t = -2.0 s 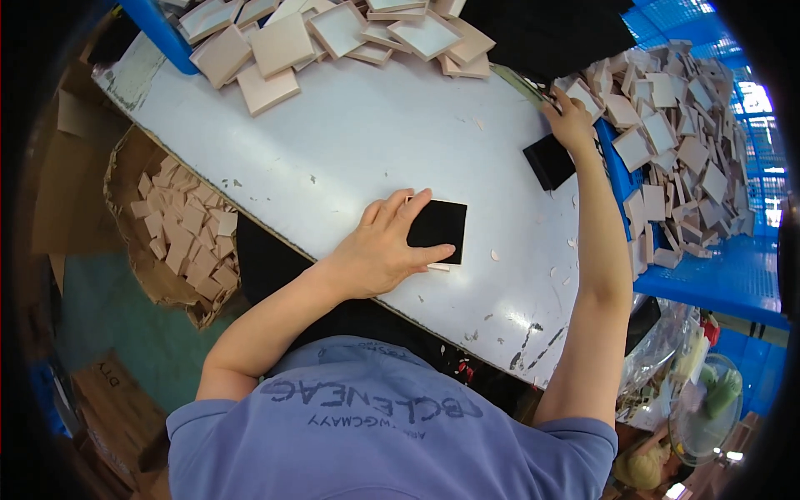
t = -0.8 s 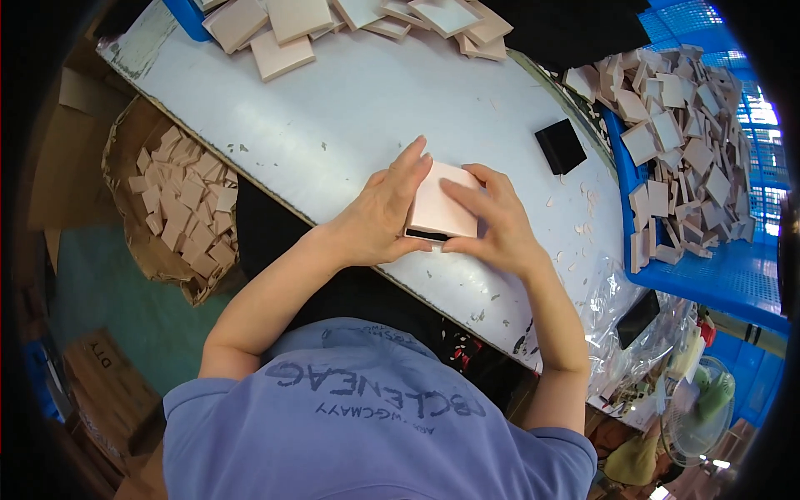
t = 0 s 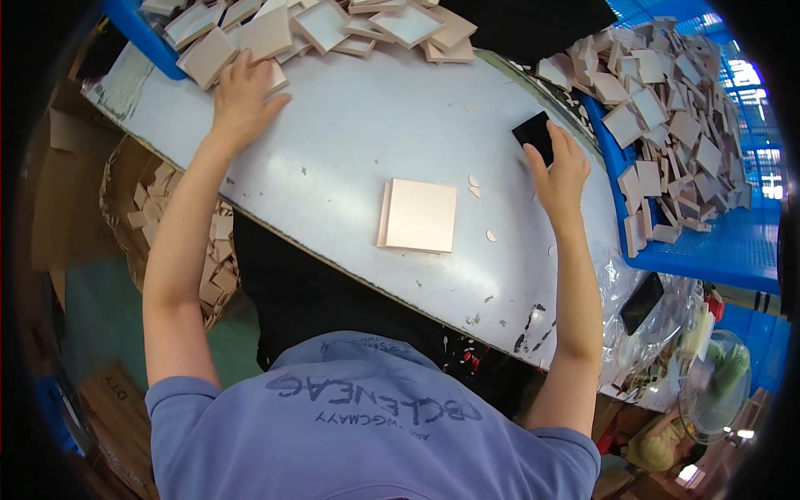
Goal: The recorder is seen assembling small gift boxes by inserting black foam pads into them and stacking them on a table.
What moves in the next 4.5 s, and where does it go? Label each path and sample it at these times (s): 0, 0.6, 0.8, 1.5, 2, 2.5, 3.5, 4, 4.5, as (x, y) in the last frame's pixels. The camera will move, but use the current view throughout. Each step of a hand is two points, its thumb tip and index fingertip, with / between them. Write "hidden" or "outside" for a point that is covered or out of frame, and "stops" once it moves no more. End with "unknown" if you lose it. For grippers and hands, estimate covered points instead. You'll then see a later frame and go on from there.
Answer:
pink box base: (266, 77) (271, 77) (266, 95) (274, 105) (407, 193) (440, 234) (422, 211) (420, 205) (431, 212)
black foam pad: (534, 135) (577, 146) (586, 169) (501, 193) (459, 137) (569, 218) (429, 209) (419, 209) (426, 216)
left hand: (283, 92)/(270, 57) (284, 88)/(272, 50) (275, 114)/(277, 66) (272, 130)/(288, 84) (366, 228)/(391, 161) (402, 266)/(429, 233) (394, 242)/(415, 175) (393, 244)/(415, 173) (416, 255)/(435, 205)
right hand: (526, 153)/(543, 126) (591, 161)/(587, 157) (606, 186)/(602, 182) (521, 211)/(521, 207) (480, 166)/(479, 162) (591, 238)/(591, 231) (429, 248)/(465, 212) (415, 255)/(419, 176) (551, 164)/(579, 129)

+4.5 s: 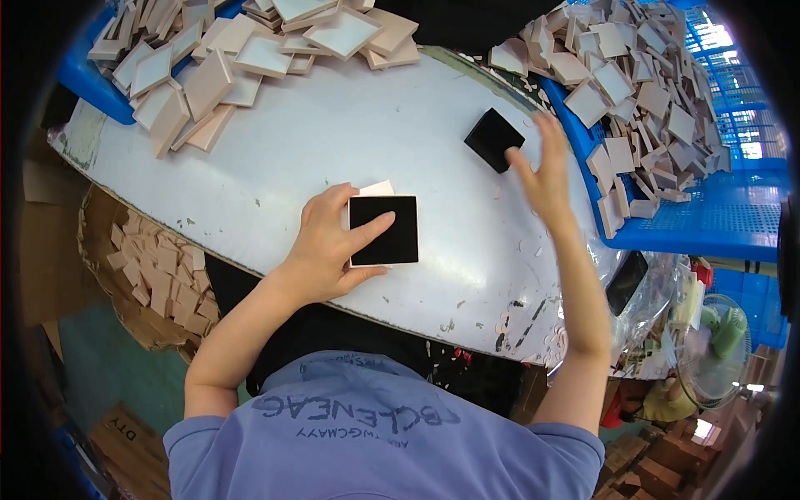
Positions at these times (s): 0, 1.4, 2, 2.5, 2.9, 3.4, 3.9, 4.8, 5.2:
pink box base: (382, 230) (359, 241) (378, 217) (380, 220) (368, 234) hidden hidden hidden hidden
black foam pad: (384, 230) (360, 241) (378, 214) (381, 218) (365, 240) hidden hidden hidden hidden
pink box lid: hidden (564, 48) (515, 182) (466, 213) (393, 193) (385, 220) (373, 222) hidden hidden
pink box base: (169, 121) (169, 121) (169, 121) (169, 121) (169, 121) (169, 121) (189, 113) (379, 222) (385, 222)
black foam pad: hidden hidden hidden hidden hidden (486, 142) (487, 136) (380, 219) (386, 222)
left hand: (380, 270)/(390, 218) (366, 281)/(359, 228) (378, 251)/(384, 204) (383, 257)/(393, 233) (382, 265)/(346, 197) (349, 245)/(333, 167) (198, 127)/(187, 89) (394, 267)/(358, 164) (395, 258)/(403, 211)
right hand: (510, 155)/(536, 115) (576, 69)/(583, 54) (541, 187)/(532, 178) (450, 257)/(475, 196) (389, 244)/(391, 173) (390, 271)/(371, 213) (485, 148)/(489, 136) (401, 249)/(394, 240) (517, 104)/(516, 97)

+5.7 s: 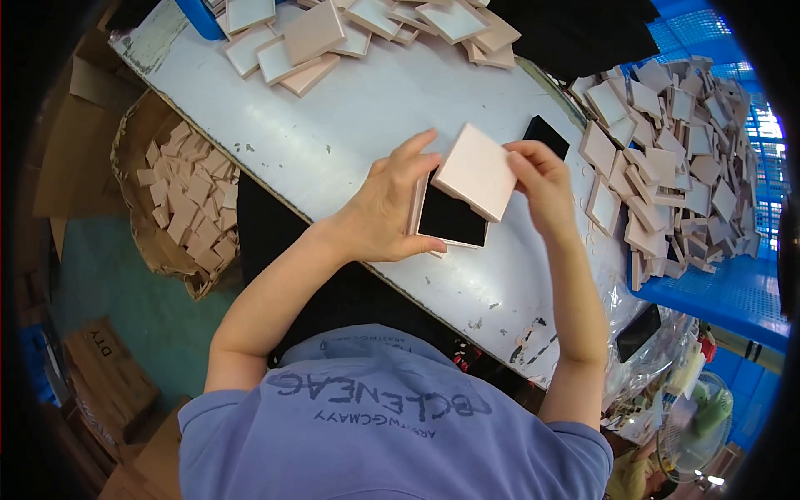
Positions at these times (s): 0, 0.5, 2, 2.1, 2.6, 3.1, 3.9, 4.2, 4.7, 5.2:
pink box lid: (476, 171) (441, 207) (467, 165) (467, 165) (467, 165) hidden hidden hidden hidden hidden
pink box base: (312, 34) (312, 34) (467, 219) (461, 219) (463, 215) (446, 225) hidden hidden hidden hidden
black foam pad: (546, 136) (546, 136) (476, 211) (476, 210) (472, 210) (446, 230) hidden hidden hidden hidden
pink box lid: (598, 147) (598, 147) (598, 147) (598, 147) (593, 146) (471, 191) (462, 201) (449, 211) (457, 197) (453, 201)
left hand: (439, 243)/(451, 168) (432, 256)/(460, 184) (452, 261)/(452, 161) (450, 262)/(458, 167) (447, 260)/(476, 236) (444, 250)/(448, 154) (432, 235)/(444, 158) (439, 244)/(448, 158) (438, 238)/(438, 146) (433, 240)/(435, 143)
right hand: (515, 151)/(506, 146) (445, 230)/(469, 168) (478, 264)/(473, 245) (482, 252)/(474, 236) (591, 168)/(602, 144) (471, 250)/(466, 178) (454, 251)/(459, 195) (444, 249)/(445, 200) (456, 239)/(456, 186) (453, 248)/(442, 205)

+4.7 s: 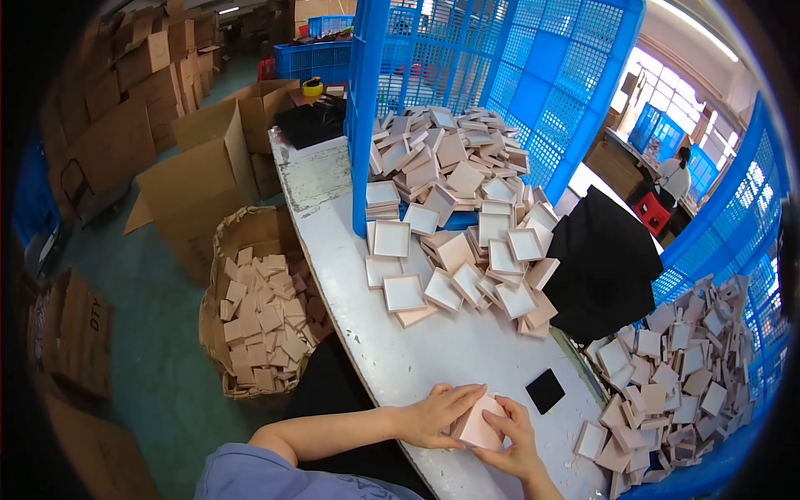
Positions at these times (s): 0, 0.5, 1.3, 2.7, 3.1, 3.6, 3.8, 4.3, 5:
pink box lid: (482, 422) (480, 424) (433, 472) stops
pink box base: (404, 292) (404, 292) (403, 289) (482, 423) (479, 423) (487, 426) (485, 426) (491, 426) (479, 404)
black foam pad: (545, 390) (545, 390) (545, 390) (560, 382) (481, 421) (484, 425) (483, 425) (488, 425) (475, 404)
pink box lid: (590, 440) (590, 440) (590, 440) (590, 440) (590, 440) (593, 437) (570, 430) (548, 430) (509, 412)
left hand: (460, 447)/(482, 388) (456, 447)/(481, 387) (421, 333)/(419, 299) (456, 446)/(455, 428) (458, 452)/(477, 379) (462, 451)/(489, 406) (460, 450)/(478, 417) (460, 448)/(500, 420) (458, 431)/(485, 400)
right hand: (472, 450)/(484, 416) (469, 455)/(471, 425) (524, 411)/(548, 381) (558, 390)/(557, 390) (467, 452)/(472, 445) (577, 443)/(587, 444) (581, 440)/(575, 444) (524, 447)/(559, 413) (470, 435)/(516, 394)

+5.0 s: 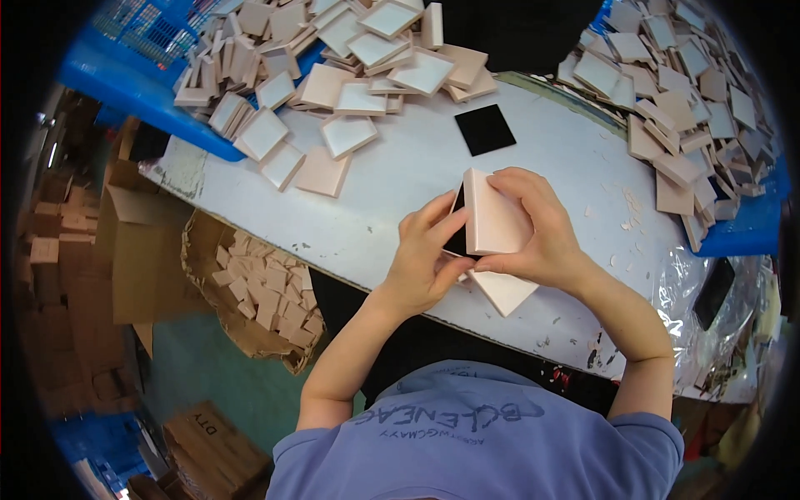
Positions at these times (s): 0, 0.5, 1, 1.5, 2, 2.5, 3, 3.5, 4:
pink box base: (459, 222) (478, 214) (473, 209) (480, 225) (460, 260) hidden hidden hidden hidden
black foam pad: (458, 222) (478, 213) (473, 208) (481, 224) (467, 267) hidden hidden hidden hidden
pink box lid: (496, 215) (558, 225) (540, 233) (553, 226) (477, 228) (466, 230) stops
left hand: (468, 263)/(464, 211) (467, 257)/(446, 250) (471, 248)/(448, 247) (473, 267)/(449, 262) (477, 276)/(447, 206) (476, 269)/(470, 202) (481, 268)/(478, 201) (480, 265)/(472, 193) (482, 282)/(471, 203)
right hand: (479, 263)/(496, 182) (535, 242)/(560, 199) (503, 257)/(544, 219) (520, 250)/(559, 211) (487, 269)/(476, 197) (488, 272)/(466, 224) (495, 277)/(474, 234) (495, 277)/(469, 235) (495, 273)/(465, 239)

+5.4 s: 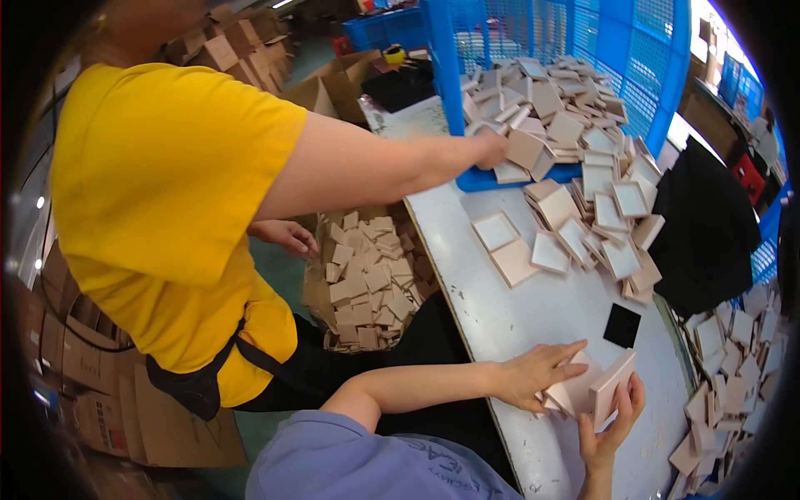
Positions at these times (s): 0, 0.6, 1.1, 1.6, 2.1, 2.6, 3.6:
stack of closed pink boxes: (588, 387) (578, 384) (577, 378) (573, 387) (568, 395) (494, 372) hidden
pink box base: (515, 262) (515, 262) (515, 262) (515, 262) (515, 262) (515, 262) (528, 279)
left hand: (541, 412)/(586, 368) (539, 416)/(580, 355) (527, 409)/(575, 359) (520, 410)/(572, 372) (516, 409)/(573, 389) (477, 407)/(485, 370) (529, 299)/(528, 260)
right hand: (582, 419)/(618, 388) (568, 413)/(588, 383) (565, 405)/(588, 372) (557, 418)/(584, 381) (545, 427)/(582, 389) (521, 441)/(575, 411) (615, 344)/(623, 329)

